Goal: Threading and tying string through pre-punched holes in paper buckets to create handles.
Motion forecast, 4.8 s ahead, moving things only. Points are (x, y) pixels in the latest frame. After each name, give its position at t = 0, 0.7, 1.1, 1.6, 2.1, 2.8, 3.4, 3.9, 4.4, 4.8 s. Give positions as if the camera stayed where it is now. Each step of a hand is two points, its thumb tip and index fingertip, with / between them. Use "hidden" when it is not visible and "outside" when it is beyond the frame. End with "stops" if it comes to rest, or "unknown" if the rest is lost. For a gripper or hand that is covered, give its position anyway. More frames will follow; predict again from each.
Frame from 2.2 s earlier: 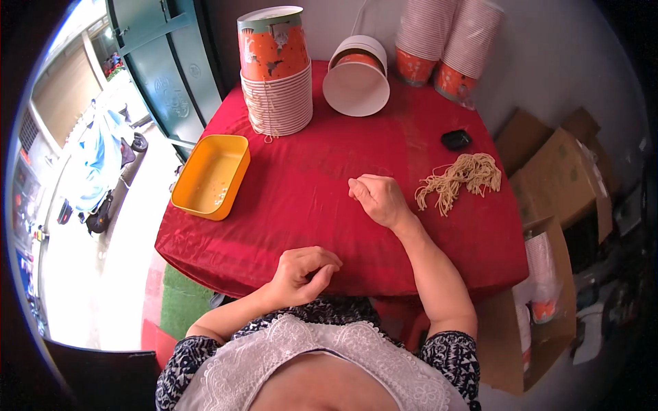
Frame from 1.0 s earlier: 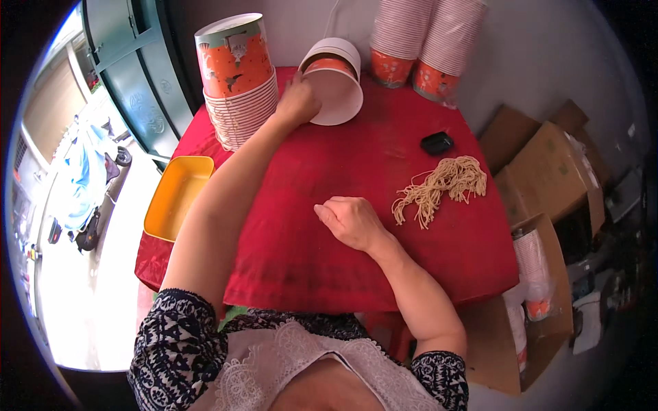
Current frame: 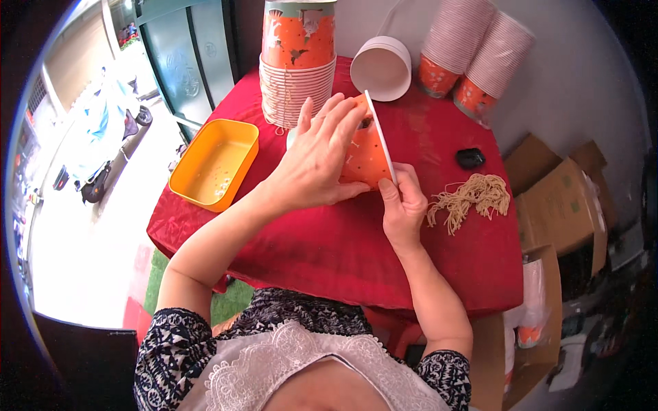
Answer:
orange printed paper bucket: (347, 144) (353, 151) (357, 154) (346, 147) (357, 150) (359, 146) (365, 146) (365, 143) (358, 145) (345, 149)
left hand: (361, 179)/(366, 107) (347, 196)/(360, 141) (346, 199)/(364, 154) (346, 189)/(361, 160) (352, 199)/(364, 180) (353, 196)/(353, 183) (351, 194)/(353, 182) (325, 174)/(331, 164) (200, 164)/(200, 162) (202, 152)/(214, 126)
right hand: (382, 178)/(382, 170) (377, 187)/(372, 176) (400, 183)/(388, 172) (372, 190)/(369, 180) (388, 184)/(384, 169) (361, 198)/(363, 181) (357, 201)/(361, 186) (370, 190)/(375, 185) (374, 176)/(375, 169) (421, 177)/(423, 163)

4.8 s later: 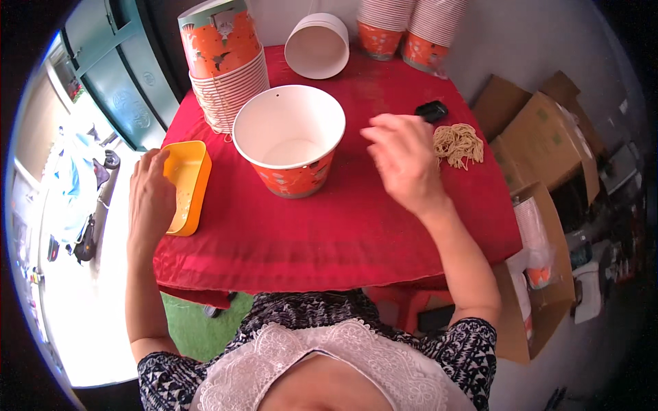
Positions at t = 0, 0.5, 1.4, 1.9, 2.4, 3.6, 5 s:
bundle of beige strings: (452, 146) (440, 151) (459, 136) (436, 171) (433, 194) (445, 173) (446, 175)
left hand: (160, 180)/(165, 152) (281, 232)/(296, 206) (415, 176)/(410, 140) (428, 169)/(433, 175) (403, 236)/(395, 234) (374, 195)/(373, 190) (392, 189)/(394, 182)
right hand: (378, 146)/(375, 131) (471, 129)/(466, 117) (478, 130)/(488, 122) (465, 162)/(451, 148) (472, 190)/(464, 184) (453, 170)/(449, 165) (456, 159)/(458, 158)

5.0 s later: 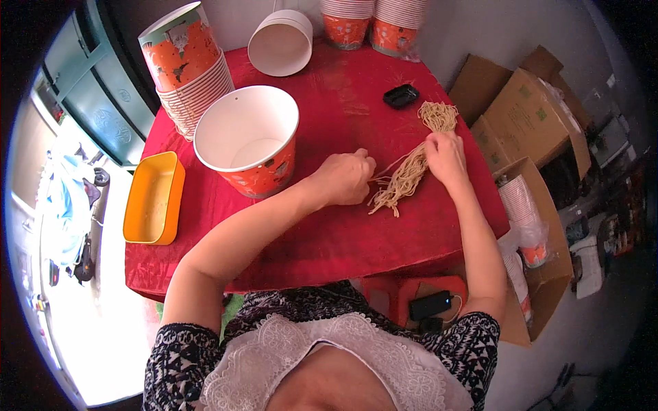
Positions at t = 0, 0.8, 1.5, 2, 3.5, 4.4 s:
single beige string: (391, 166) (399, 161) (367, 187) (223, 220) (286, 181) (299, 211)
left hand: (361, 178)/(362, 171) (384, 175)/(373, 170) (331, 201)/(332, 202) (219, 182)/(225, 186) (257, 206)/(256, 210) (279, 222)/(277, 219)
right hand: (428, 140)/(430, 139) (421, 136)/(442, 128) (419, 131)/(444, 127) (417, 130)/(440, 123) (315, 161)/(312, 173) (290, 210)/(281, 196)

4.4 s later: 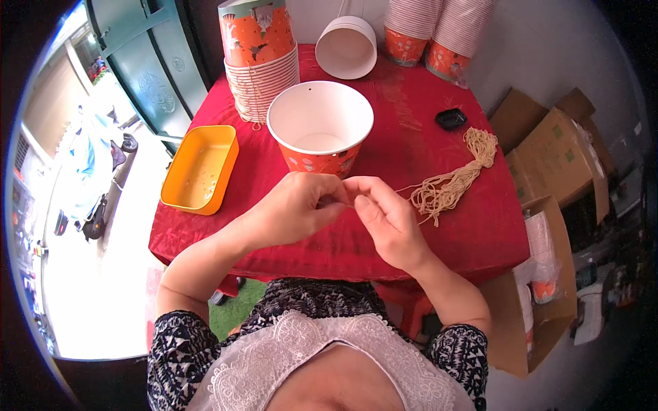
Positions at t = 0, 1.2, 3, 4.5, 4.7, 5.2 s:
orange printed paper bucket: (321, 129) (321, 129) (317, 138) (314, 140) (315, 139) (301, 114)
single beige string: (362, 201) (343, 191) (375, 198) (373, 198) (365, 186) (367, 194)
left hand: (341, 209)/(338, 206) (327, 186)/(317, 193) (311, 174)/(304, 171) (333, 167)/(331, 166) (333, 168)/(331, 167) (320, 150)/(314, 149)
right hand: (357, 198)/(348, 185) (335, 195)/(334, 198) (352, 187)/(358, 195) (351, 165)/(345, 183) (361, 143)/(351, 183) (334, 145)/(333, 164)

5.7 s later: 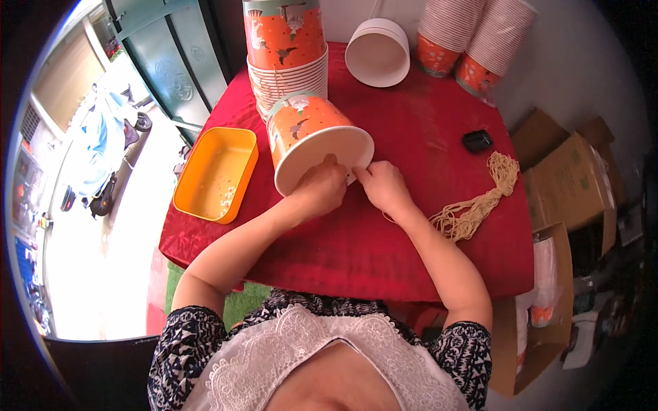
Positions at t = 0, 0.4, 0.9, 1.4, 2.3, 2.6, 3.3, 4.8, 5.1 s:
orange printed paper bucket: (317, 143) (321, 142) (332, 139) (334, 138) (330, 139) (329, 139) (324, 138) (338, 137) (336, 137)
single beige string: (388, 218) (425, 218) hidden hidden (419, 218) (421, 217) (358, 183) (366, 180) (366, 180)
left hand: (338, 181)/(335, 176) (341, 181)/(339, 178) (352, 175)/(349, 178) (354, 173)/(352, 181) (349, 169)/(355, 174) (354, 180)/(357, 181) (350, 174)/(349, 178) (359, 182)/(356, 179) (359, 178)/(355, 180)
right hand: (356, 170)/(363, 180) (367, 183)/(366, 182) (365, 176)/(364, 173) (366, 179)/(365, 175) (354, 189)/(360, 180) (363, 178)/(366, 178) (365, 185)/(369, 184) (372, 173)/(372, 174) (375, 178)/(378, 181)

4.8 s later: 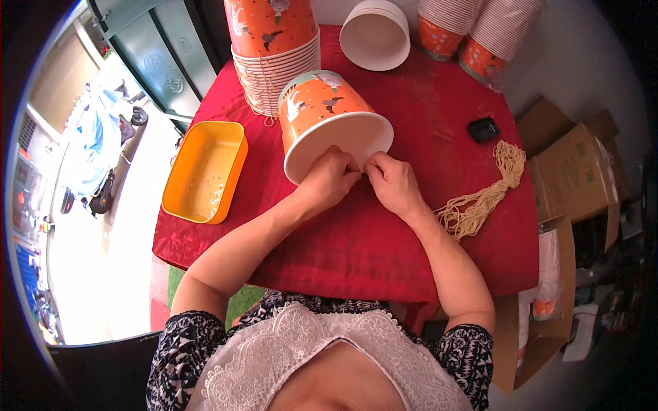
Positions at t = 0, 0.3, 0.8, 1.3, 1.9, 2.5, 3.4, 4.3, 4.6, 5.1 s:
single beige string: (364, 173) (364, 172) (367, 172) (363, 169) (319, 250) (330, 258) stops
right hand: (371, 164)/(371, 165) (374, 171)/(377, 173) (373, 171)/(369, 172) (368, 168)/(368, 169) (344, 243)/(346, 233) (366, 171)/(368, 166) (363, 178)/(363, 177) (372, 168)/(369, 161) stops

